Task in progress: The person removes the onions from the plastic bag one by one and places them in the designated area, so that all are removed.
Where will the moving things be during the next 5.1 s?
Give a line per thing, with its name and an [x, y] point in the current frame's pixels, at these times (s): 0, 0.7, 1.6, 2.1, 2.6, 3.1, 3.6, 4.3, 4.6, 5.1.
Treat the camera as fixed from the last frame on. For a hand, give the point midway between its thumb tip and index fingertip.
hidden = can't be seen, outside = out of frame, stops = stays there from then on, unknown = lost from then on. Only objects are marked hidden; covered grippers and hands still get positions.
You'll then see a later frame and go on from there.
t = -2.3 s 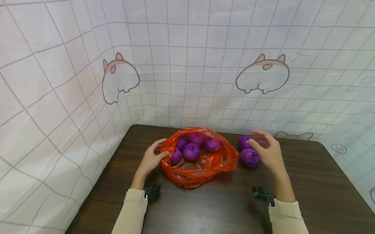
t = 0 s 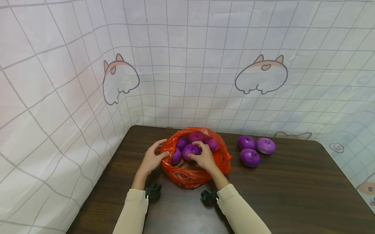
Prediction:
purple onion: [191, 152] [192, 153] [198, 145] [213, 142] [235, 141] [250, 143] [259, 146] [267, 151] [269, 153] [271, 157]
right hand: [190, 148] [191, 148] [198, 142] [213, 139] [234, 138] [248, 139] [257, 142] [265, 147] [267, 150] [269, 152]

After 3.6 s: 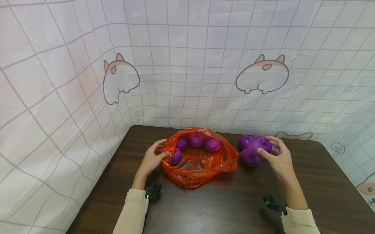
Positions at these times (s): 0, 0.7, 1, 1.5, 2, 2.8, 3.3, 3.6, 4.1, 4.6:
purple onion: [260, 146] [268, 151] [270, 154] [272, 157] [272, 159] stops
right hand: [258, 142] [266, 147] [268, 150] [270, 153] [269, 155] [267, 155] [268, 155] [268, 155] [275, 151] [264, 142]

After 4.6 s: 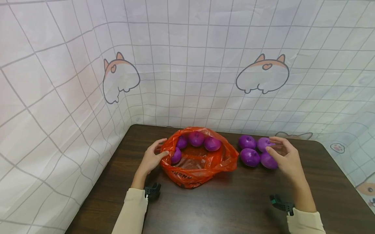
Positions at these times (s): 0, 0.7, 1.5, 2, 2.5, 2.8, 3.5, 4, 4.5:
purple onion: [176, 155] [176, 155] [176, 155] [177, 155] [177, 154] [180, 155] [192, 151] [210, 145] [230, 143]
right hand: [264, 142] [208, 150] [179, 153] [176, 152] [175, 152] [179, 153] [192, 149] [209, 145] [230, 143]

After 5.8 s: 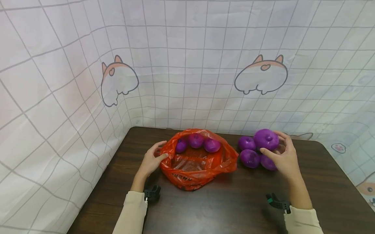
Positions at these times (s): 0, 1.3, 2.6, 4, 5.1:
purple onion: [266, 140] [283, 145] [291, 159] [289, 158] [287, 159]
right hand: [264, 139] [280, 144] [289, 157] [286, 156] [278, 137]

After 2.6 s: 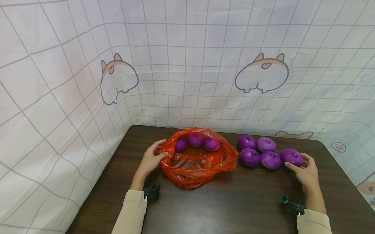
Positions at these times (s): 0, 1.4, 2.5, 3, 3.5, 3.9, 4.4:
right hand: [289, 156] [286, 155] [278, 136] [237, 140] [202, 151] [201, 147] [205, 143]

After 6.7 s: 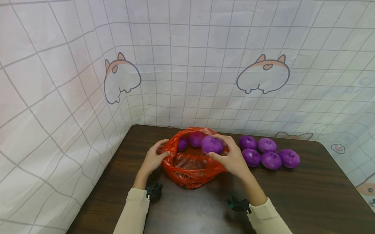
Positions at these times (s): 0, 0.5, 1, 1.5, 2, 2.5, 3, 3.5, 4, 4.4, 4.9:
purple onion: [213, 146] [226, 145] [245, 147] [259, 155] [263, 162] [262, 167] [260, 172] stops
right hand: [209, 143] [223, 143] [241, 144] [255, 151] [258, 158] [257, 163] [255, 168] [254, 168] [255, 168] [255, 168] [250, 155]

